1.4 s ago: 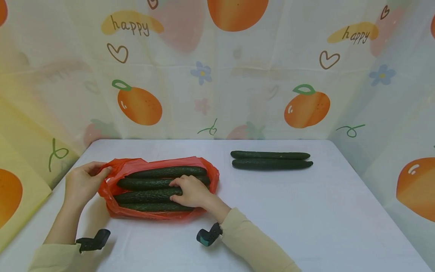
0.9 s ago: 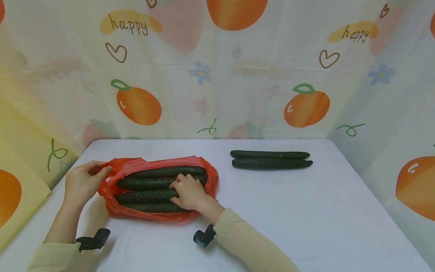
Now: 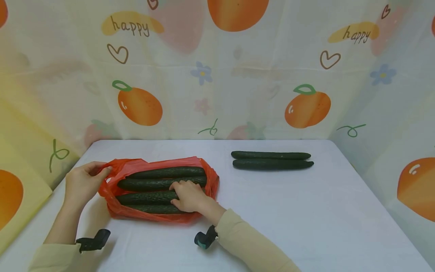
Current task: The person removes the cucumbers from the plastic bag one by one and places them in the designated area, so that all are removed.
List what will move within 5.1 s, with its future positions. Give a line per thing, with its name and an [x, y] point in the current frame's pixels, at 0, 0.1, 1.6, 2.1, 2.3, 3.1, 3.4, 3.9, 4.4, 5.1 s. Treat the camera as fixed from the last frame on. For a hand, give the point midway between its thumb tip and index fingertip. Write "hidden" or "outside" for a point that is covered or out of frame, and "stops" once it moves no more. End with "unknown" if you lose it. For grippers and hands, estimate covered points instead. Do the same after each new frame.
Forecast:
dark green cucumber: [160, 197] [160, 197] [152, 181] [141, 180] [138, 178] [158, 171] [172, 168] [192, 166] [219, 158] [255, 153]
right hand: [167, 194] [167, 194] [166, 182] [159, 179] [157, 177] [174, 170] [187, 167] [206, 165] [228, 159] [260, 156]

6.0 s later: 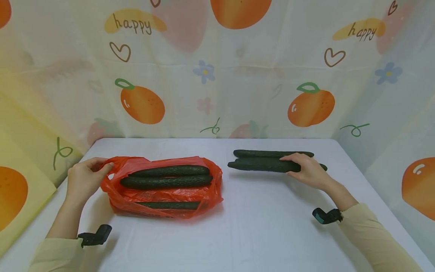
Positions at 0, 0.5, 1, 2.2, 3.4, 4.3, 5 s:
right hand: [279, 166] [282, 170] [282, 171] [283, 171] [272, 160] [241, 153] [210, 156]

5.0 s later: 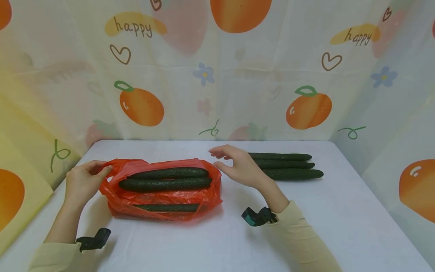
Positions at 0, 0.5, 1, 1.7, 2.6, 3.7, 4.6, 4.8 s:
right hand: [209, 158] [185, 163] [166, 169] [159, 171] [160, 179] [161, 186] [162, 184] [163, 182]

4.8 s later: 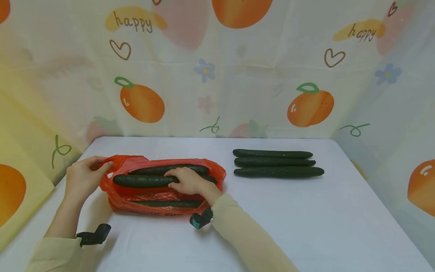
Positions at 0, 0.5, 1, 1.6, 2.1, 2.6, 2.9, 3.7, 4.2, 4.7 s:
dark green cucumber with a curled tip: [164, 181] [161, 179] [155, 173] [141, 168] [131, 166] [157, 167] [176, 167] [218, 170] [242, 168] [263, 168]
right hand: [163, 179] [163, 177] [159, 172] [146, 168] [144, 166] [164, 167] [182, 166] [218, 170] [237, 168] [256, 168]

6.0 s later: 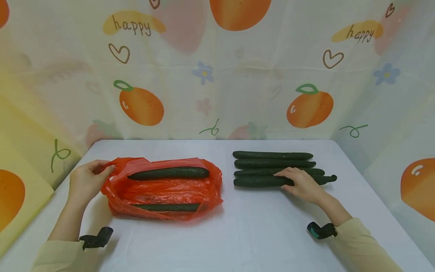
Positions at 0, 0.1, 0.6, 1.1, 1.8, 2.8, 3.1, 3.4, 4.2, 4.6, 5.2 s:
right hand: [274, 181] [274, 181] [275, 183] [275, 182] [275, 182] [264, 171] [257, 167] [246, 167] [205, 169] [181, 177] [160, 194]

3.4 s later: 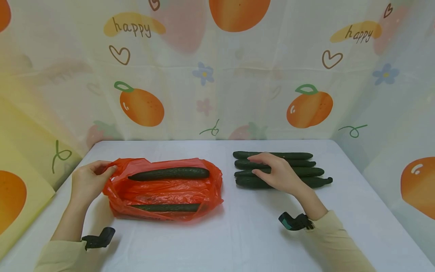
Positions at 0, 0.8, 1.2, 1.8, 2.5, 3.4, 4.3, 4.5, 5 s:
dark green cucumber: [165, 208] [165, 208] [165, 208] [165, 208] [165, 208] [164, 210] [159, 197] [159, 195] [153, 188]
right hand: [246, 167] [205, 169] [182, 177] [160, 195] [155, 205] [154, 210] [157, 198] [158, 196] [152, 189]

